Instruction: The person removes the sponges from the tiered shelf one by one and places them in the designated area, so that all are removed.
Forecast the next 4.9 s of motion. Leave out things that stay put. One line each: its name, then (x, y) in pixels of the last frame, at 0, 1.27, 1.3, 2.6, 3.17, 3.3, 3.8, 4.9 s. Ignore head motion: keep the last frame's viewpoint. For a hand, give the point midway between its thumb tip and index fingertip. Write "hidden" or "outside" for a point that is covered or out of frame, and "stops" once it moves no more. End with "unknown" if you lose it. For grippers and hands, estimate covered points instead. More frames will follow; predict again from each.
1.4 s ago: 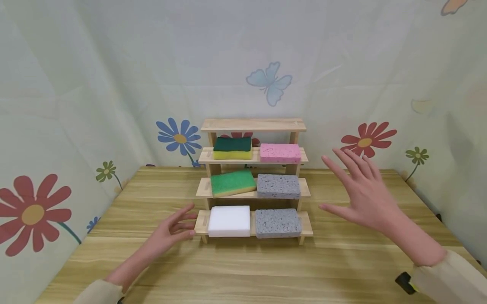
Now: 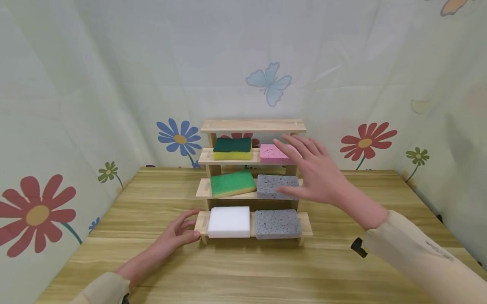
dark green and yellow sponge: (233, 149) (233, 149) (233, 149) (233, 149) (233, 149) (232, 149) (231, 149) (230, 139)
right hand: (270, 165) (238, 137) (237, 137) (237, 146) (238, 147) (238, 147) (239, 148) (238, 140)

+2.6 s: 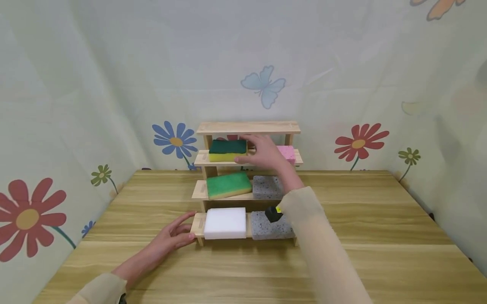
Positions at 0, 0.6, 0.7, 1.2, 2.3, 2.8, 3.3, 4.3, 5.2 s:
dark green and yellow sponge: (228, 150) (228, 150) (228, 150) (227, 150) (226, 140) (235, 137) (255, 138) (307, 140) (325, 154)
right hand: (232, 147) (233, 148) (234, 149) (234, 149) (233, 141) (244, 138) (265, 139) (316, 141) (331, 154)

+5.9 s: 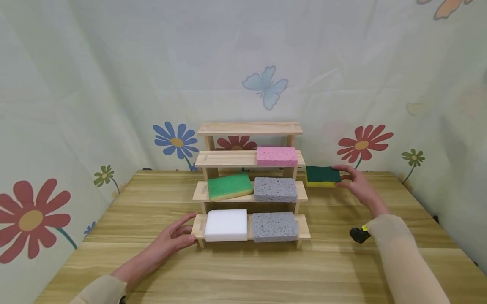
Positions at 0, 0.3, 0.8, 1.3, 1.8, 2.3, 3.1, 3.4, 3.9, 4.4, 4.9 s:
dark green and yellow sponge: (323, 177) (323, 185) (325, 189) stops
right hand: (327, 173) (327, 182) (327, 188) (328, 188) (327, 188) (326, 187) (328, 185) (328, 184) (326, 167) (309, 153) (294, 153)

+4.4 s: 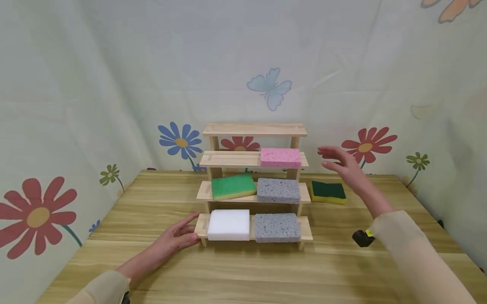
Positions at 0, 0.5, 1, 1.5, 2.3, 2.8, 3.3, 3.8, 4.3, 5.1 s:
pink sponge: (281, 157) (281, 157) (281, 157) (281, 157) (282, 157) (294, 161) (311, 163) (343, 169) (365, 174) (374, 190)
right hand: (313, 155) (297, 155) (290, 156) (287, 157) (286, 158) (298, 160) (315, 164) (343, 169) (365, 175) (373, 189)

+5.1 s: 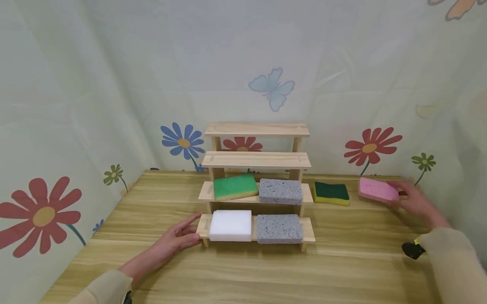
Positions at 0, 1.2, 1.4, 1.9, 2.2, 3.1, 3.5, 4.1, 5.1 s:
right hand: (378, 191) (373, 192) (373, 193) (374, 193) (374, 192) (376, 191) (378, 182) (350, 162) (269, 172)

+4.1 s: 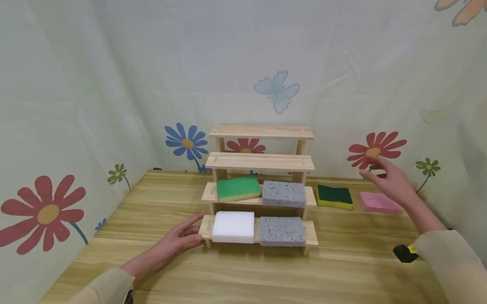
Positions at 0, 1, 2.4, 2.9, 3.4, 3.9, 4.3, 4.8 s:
right hand: (354, 165) (273, 174) (247, 188) (243, 187) (241, 187) (240, 190) (240, 190) (241, 186)

